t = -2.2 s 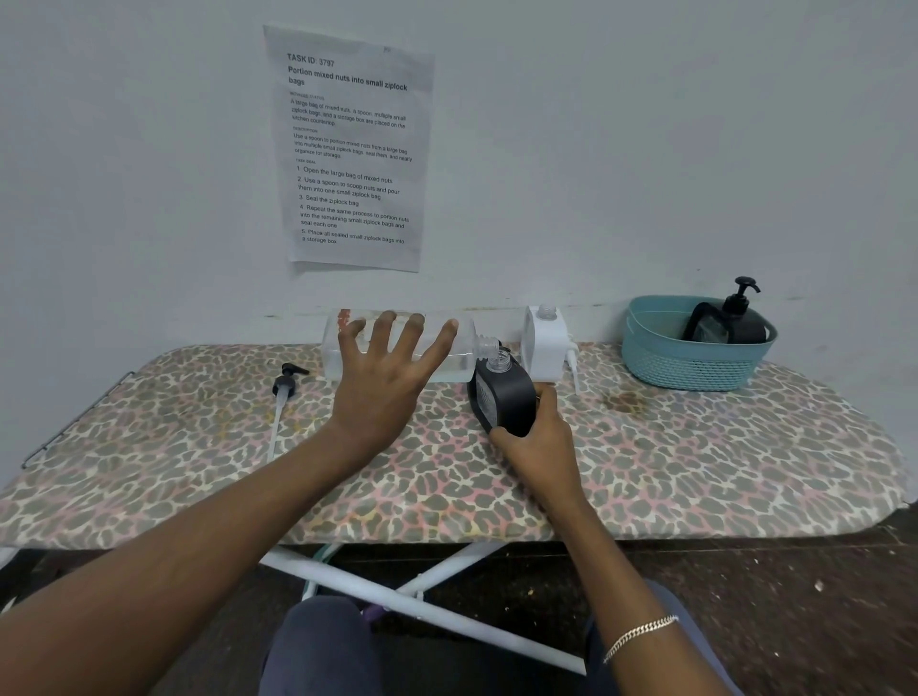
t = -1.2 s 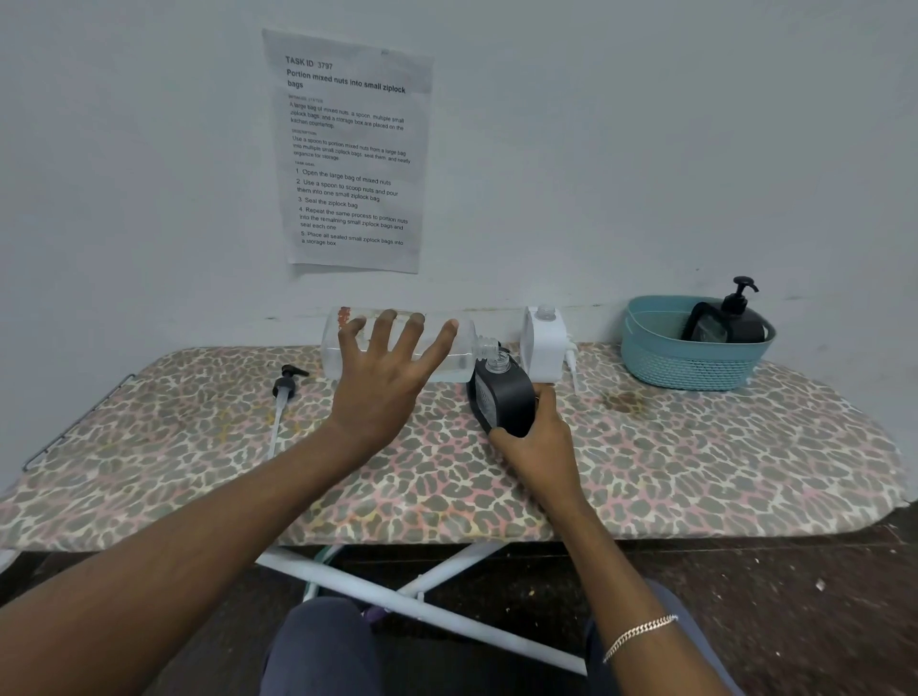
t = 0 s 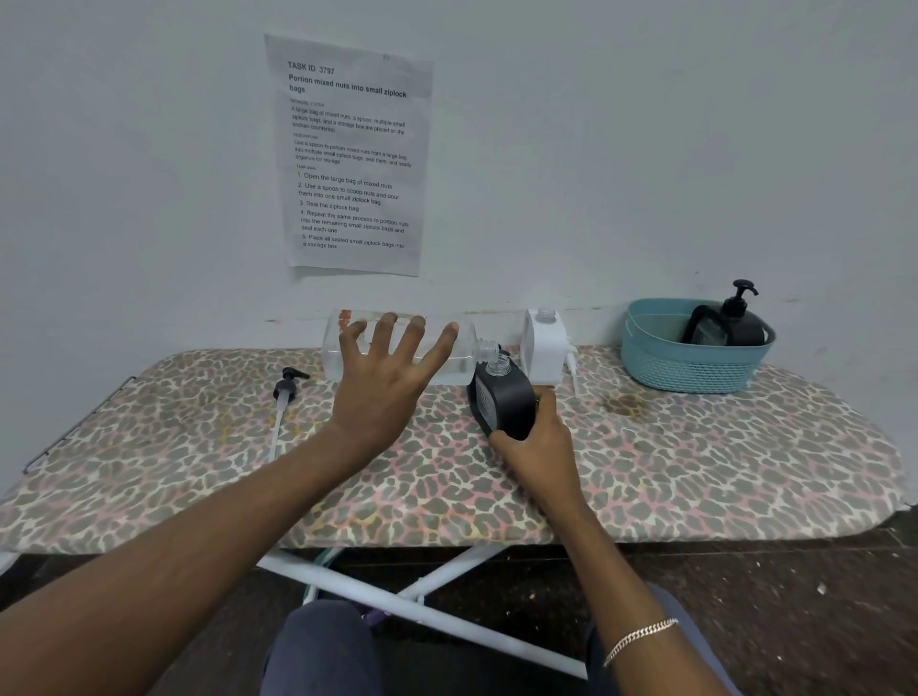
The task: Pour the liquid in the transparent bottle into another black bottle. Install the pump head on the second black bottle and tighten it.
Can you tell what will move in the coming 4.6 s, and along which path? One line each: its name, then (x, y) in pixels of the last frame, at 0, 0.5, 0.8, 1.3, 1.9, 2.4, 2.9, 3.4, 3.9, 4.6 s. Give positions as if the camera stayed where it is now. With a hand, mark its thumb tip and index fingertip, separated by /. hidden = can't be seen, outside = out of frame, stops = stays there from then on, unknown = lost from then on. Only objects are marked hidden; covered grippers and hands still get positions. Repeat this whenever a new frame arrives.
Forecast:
transparent plastic bottle: (409, 349) (409, 351) (408, 355) (401, 352) (362, 374) stops
black dispenser bottle: (502, 399) (502, 398) (502, 399) (499, 396) (490, 400) (478, 402) (473, 406) (478, 399) stops
black pump head: hidden (496, 352) (496, 352) (496, 352) (496, 352) (496, 352) (496, 352) (496, 352) (482, 345) (485, 280)
left hand: (376, 371)/(434, 324) (376, 374)/(432, 325) (380, 381)/(431, 329) (408, 381)/(394, 318) (391, 377)/(344, 367) (403, 383)/(350, 358) (446, 379)/(396, 323) (514, 415)/(452, 387) (504, 425)/(482, 416) (495, 431)/(466, 406)
right hand: (495, 434)/(518, 398) (495, 434)/(516, 399) (495, 435)/(511, 397) (495, 436)/(509, 395) (477, 436)/(501, 399) (446, 435)/(487, 402) (491, 290)/(506, 296) (471, 336)/(484, 319) (474, 341)/(477, 335) (490, 289)/(487, 281)

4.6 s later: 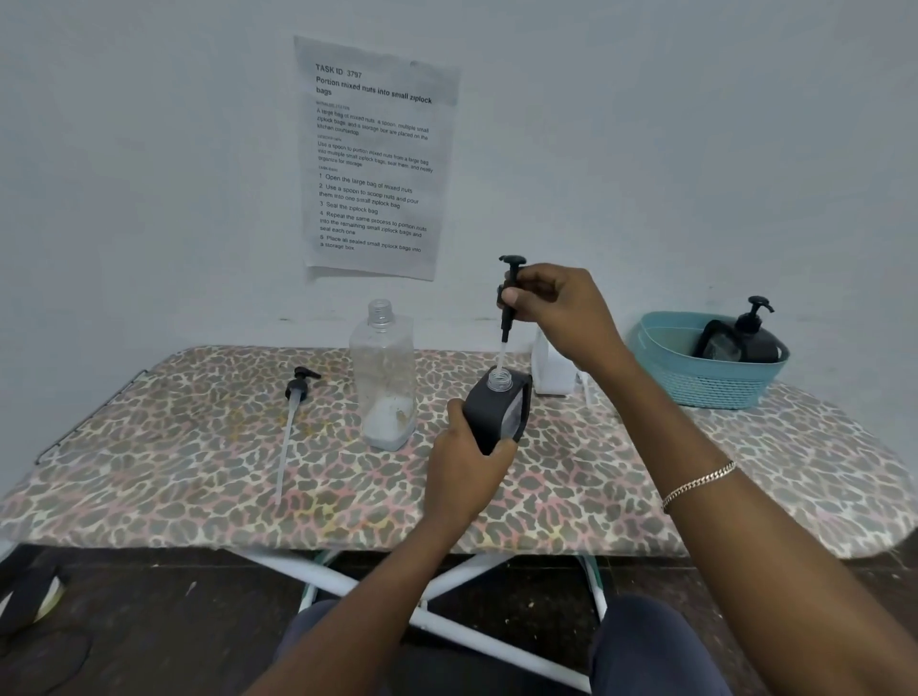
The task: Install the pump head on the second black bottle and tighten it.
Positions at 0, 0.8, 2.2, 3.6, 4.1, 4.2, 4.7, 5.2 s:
black pump head: (511, 290) (498, 362) (500, 363) stops
right hand: (510, 297)/(507, 289) (507, 379)/(499, 364) (508, 388)/(498, 365) (497, 380)/(489, 364) (492, 382)/(492, 363) (490, 380)/(496, 360) (485, 376)/(487, 373) (489, 385)/(494, 366)

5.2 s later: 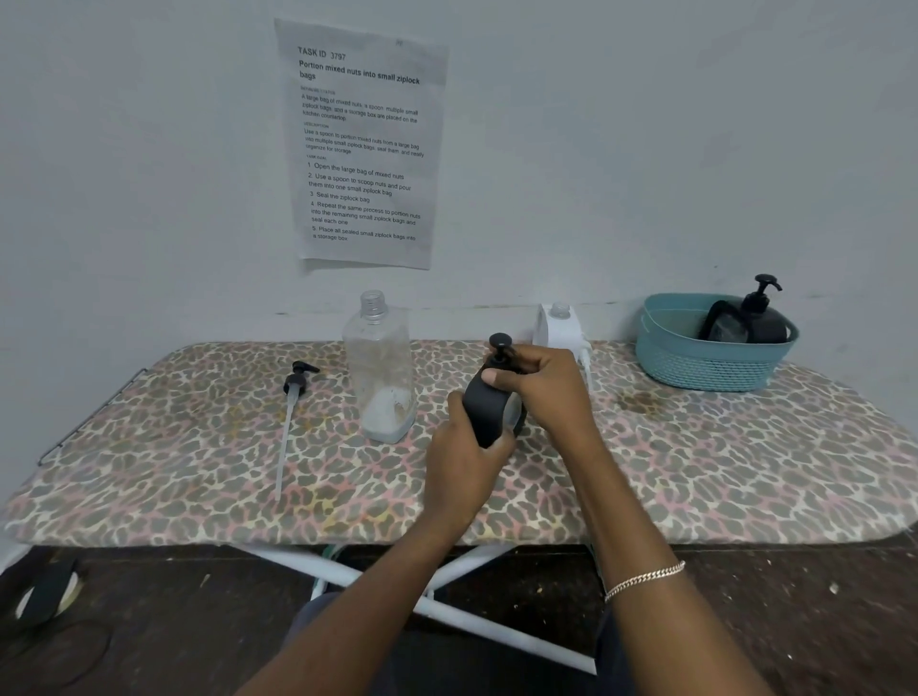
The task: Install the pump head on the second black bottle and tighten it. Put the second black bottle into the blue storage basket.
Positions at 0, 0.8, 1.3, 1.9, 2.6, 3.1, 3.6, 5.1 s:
black dispenser bottle: (492, 403) (484, 404) (511, 404) (684, 264) (729, 289) (712, 317) (711, 315) (709, 323)
black pump head: (501, 353) (501, 356) (520, 345) (710, 204) (751, 237) (729, 284) (725, 287) (721, 289)
left hand: (512, 424)/(479, 400) (496, 423)/(478, 409) (523, 418)/(491, 394) (713, 295)/(650, 258) (737, 317)/(706, 288) (708, 339)/(689, 333) (683, 328)/(684, 327) (549, 356)/(541, 337)
right hand: (487, 374)/(491, 355) (482, 365)/(492, 352) (526, 373)/(546, 335) (652, 234)/(688, 240) (717, 268)/(738, 266) (706, 313)/(726, 312) (704, 315)/(716, 328) (571, 350)/(596, 332)

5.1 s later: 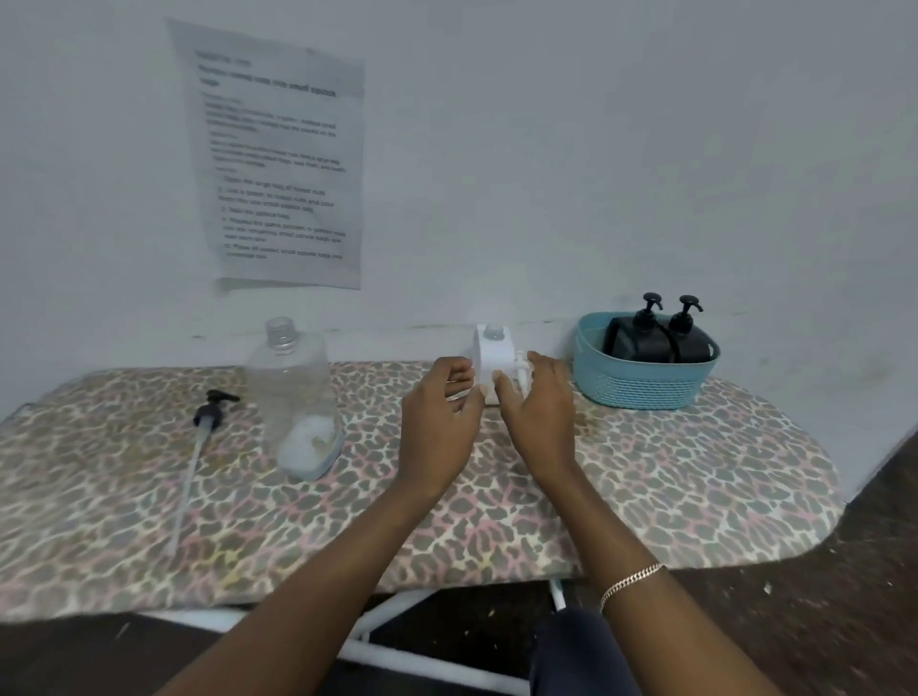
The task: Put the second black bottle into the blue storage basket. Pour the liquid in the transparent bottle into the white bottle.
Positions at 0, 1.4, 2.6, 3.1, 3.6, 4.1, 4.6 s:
transparent plastic bottle: (294, 402) (298, 386) (357, 375) (355, 368) (349, 355) (351, 349) (351, 345)
white dispenser bottle: (495, 360) (443, 398) (440, 405) stops
left hand: (476, 383)/(468, 363) (331, 415)/(270, 383) (332, 408)/(353, 347) (318, 398)/(357, 341) (303, 384)/(358, 334) (297, 376)/(359, 331) (297, 367)/(361, 328)
right hand: (502, 374)/(528, 355) (427, 423)/(458, 390) (430, 423)/(454, 385) stops

